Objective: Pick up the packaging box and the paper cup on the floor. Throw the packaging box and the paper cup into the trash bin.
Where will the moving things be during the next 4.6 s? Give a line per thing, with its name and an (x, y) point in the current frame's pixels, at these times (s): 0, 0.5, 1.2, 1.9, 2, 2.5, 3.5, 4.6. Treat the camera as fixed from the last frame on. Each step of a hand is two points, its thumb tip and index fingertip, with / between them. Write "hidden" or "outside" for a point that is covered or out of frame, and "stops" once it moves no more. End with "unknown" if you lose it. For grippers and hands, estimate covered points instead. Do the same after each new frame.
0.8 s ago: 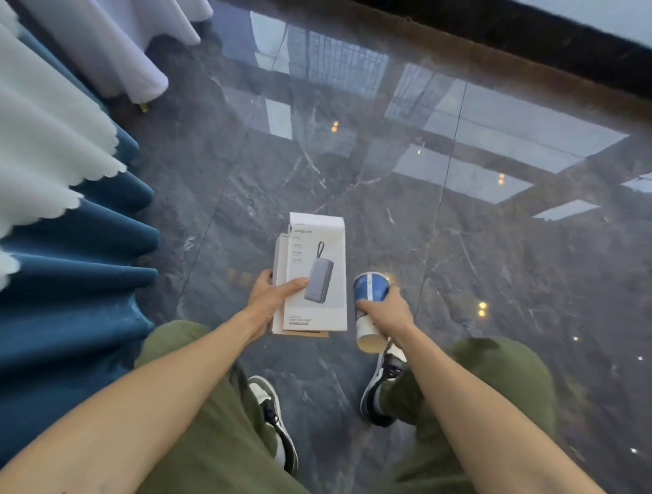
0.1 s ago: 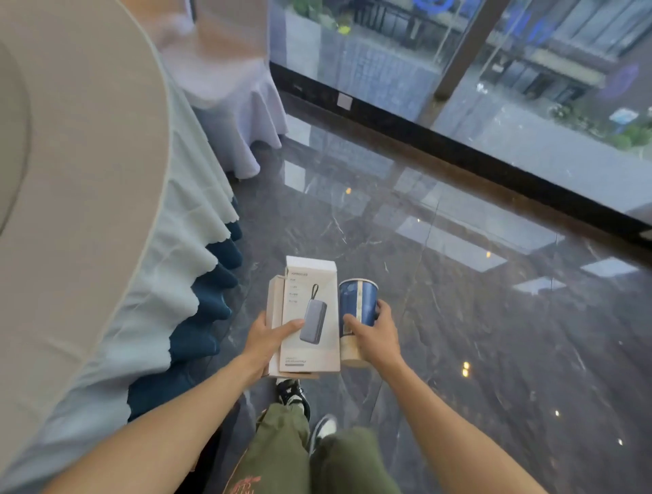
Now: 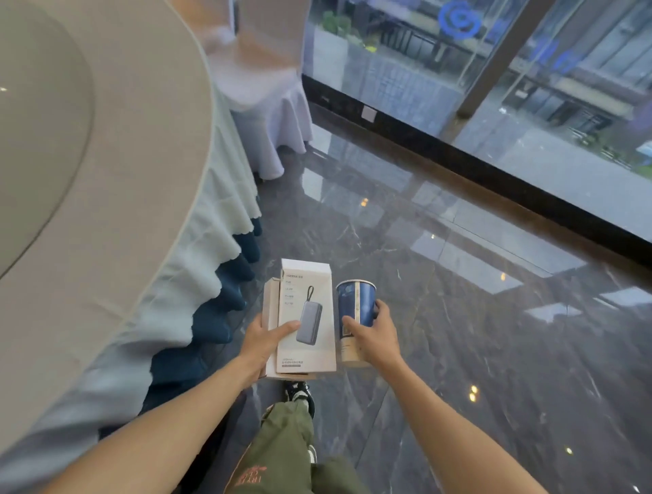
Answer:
white power bank packaging box: (307, 317) (180, 467) outside outside outside outside (152, 475) (146, 443)
white inner box tray: (272, 326) (139, 483) outside outside outside outside outside outside
blue and tan paper cup: (356, 320) (251, 473) outside outside (100, 479) (100, 479) (100, 479) hidden
left hand: (296, 324)/(281, 316) (168, 475)/(151, 466) outside outside outside outside outside outside
right hand: (344, 319)/(366, 304) (261, 416)/(283, 401) (147, 489)/(180, 482) (157, 464)/(178, 470) (159, 469)/(172, 475) outside (157, 484)/(179, 480) outside

